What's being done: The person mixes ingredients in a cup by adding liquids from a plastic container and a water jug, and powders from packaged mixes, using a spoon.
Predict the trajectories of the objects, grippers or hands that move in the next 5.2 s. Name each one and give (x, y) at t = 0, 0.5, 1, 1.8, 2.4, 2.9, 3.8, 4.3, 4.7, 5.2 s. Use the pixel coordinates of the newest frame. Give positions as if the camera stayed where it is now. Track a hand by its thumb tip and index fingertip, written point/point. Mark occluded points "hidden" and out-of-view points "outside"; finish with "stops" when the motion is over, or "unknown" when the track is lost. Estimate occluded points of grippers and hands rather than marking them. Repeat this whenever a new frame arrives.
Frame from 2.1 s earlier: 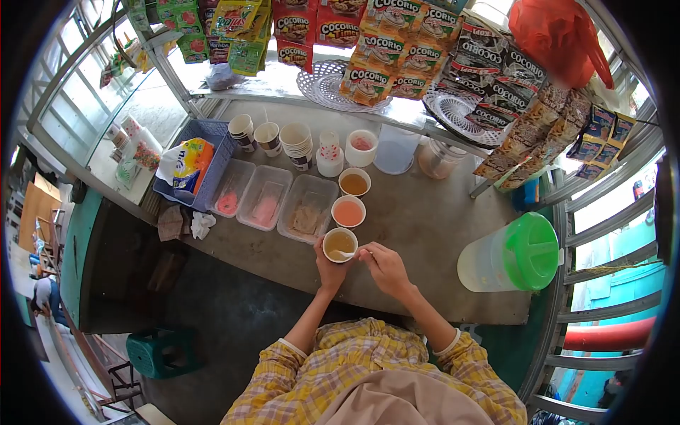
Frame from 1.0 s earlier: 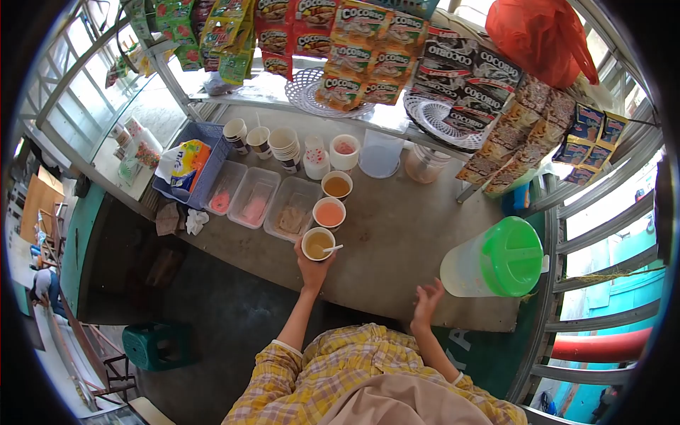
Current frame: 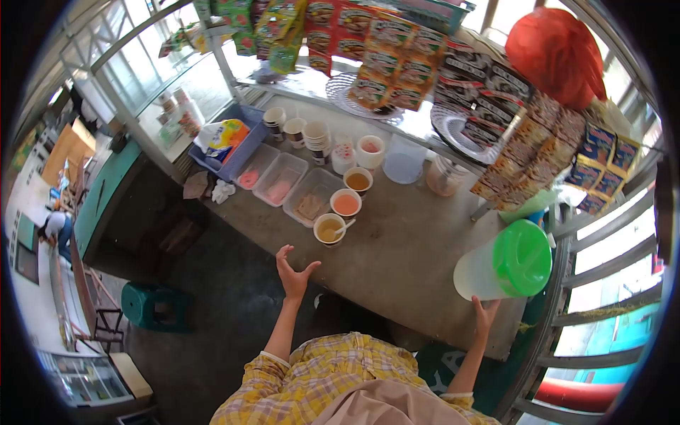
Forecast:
white plastic spoon: (344, 227) (344, 227) (344, 227) (324, 219) (340, 238) stops
crumpled white tissue: (222, 191) (222, 191) (222, 191) (272, 223) (278, 216) (261, 216) (253, 211) stops
brown and purple printed paper cup: (316, 134) (316, 134) (316, 134) (316, 134) (316, 134) (316, 134) (314, 131) (314, 130) (315, 130) (307, 105)
left hand: (318, 262)/(288, 246) (259, 221)/(257, 221) (217, 189)/(209, 188) (263, 218)/(269, 215) (271, 210)/(278, 211) (258, 212)/(262, 206) (303, 162)/(300, 138) (302, 159)/(304, 135) (304, 162)/(306, 135) (302, 166)/(304, 136)
right hand: (474, 297)/(497, 285) (391, 273)/(403, 256) (352, 230)/(373, 223) (326, 219)/(326, 219) (333, 219)/(347, 214) (303, 140)/(305, 133) (305, 138)/(307, 136) (305, 136)/(307, 134) (306, 137)/(308, 135) (298, 110)/(300, 109)

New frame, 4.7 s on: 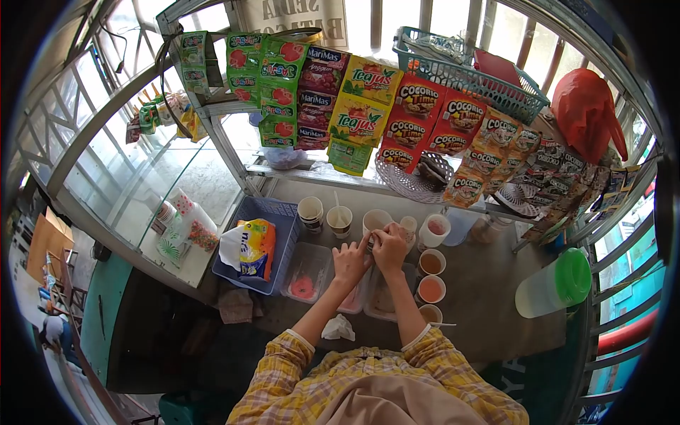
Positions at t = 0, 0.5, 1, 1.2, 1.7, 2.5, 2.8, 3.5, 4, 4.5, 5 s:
crumpled white tissue: (339, 328) (339, 328) (339, 328) (339, 328) (342, 328) (348, 327) (351, 331) (359, 324) (374, 327) (382, 330) (372, 329)
brown and purple printed paper cup: (376, 223) (374, 202) (332, 278) (312, 309) (298, 329) (316, 324) (318, 322) (333, 324) (346, 333) (354, 325) (350, 317)
left hand: (370, 258)/(367, 230) (368, 263)/(365, 232) (348, 303)/(307, 268) (336, 318)/(290, 294) (321, 333)/(274, 318) (307, 326)/(294, 307) (308, 319)/(292, 308) (329, 330)/(308, 311) (344, 346)/(323, 314) (347, 337)/(334, 299) (342, 322)/(335, 292)
right hand: (375, 236)/(375, 233) (373, 214)/(375, 213) (355, 295)/(347, 284) (342, 315)/(337, 307) (334, 330)/(325, 322) (345, 334)/(338, 317) (355, 324)/(347, 311) (370, 327)/(362, 306) (383, 323)/(367, 308) (382, 330)/(375, 311) (371, 335)/(374, 310)

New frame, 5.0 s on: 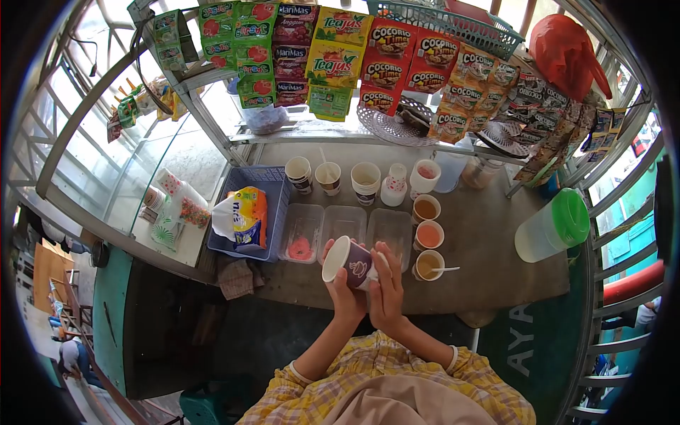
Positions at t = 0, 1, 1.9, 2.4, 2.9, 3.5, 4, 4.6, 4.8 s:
white plastic spoon: (444, 269) (444, 269) (443, 266) (443, 271) (429, 277) (422, 271) (422, 275) (432, 271) (432, 271)
crumpled white tissue: (374, 273) (374, 280) (459, 278) (459, 295) (436, 311) (449, 277) (434, 269) (444, 270) (447, 265)
brown and purple printed paper cup: (350, 263) (334, 273) (337, 283) stops
left hand: (342, 268)/(331, 241) (334, 279)/(311, 252) (357, 297)/(328, 274) (417, 285)/(417, 288) (426, 284)/(428, 294) (415, 286)/(418, 293) (418, 285)/(417, 280) (422, 286)/(424, 283) (421, 286)/(423, 285)
right hand: (373, 278)/(374, 250) (379, 265)/(361, 261) (455, 267)/(451, 264) (453, 286)/(449, 278) (425, 312)/(424, 297) (447, 282)/(453, 268) (432, 278)/(436, 269) (441, 271)/(445, 264) (447, 266)/(452, 259)

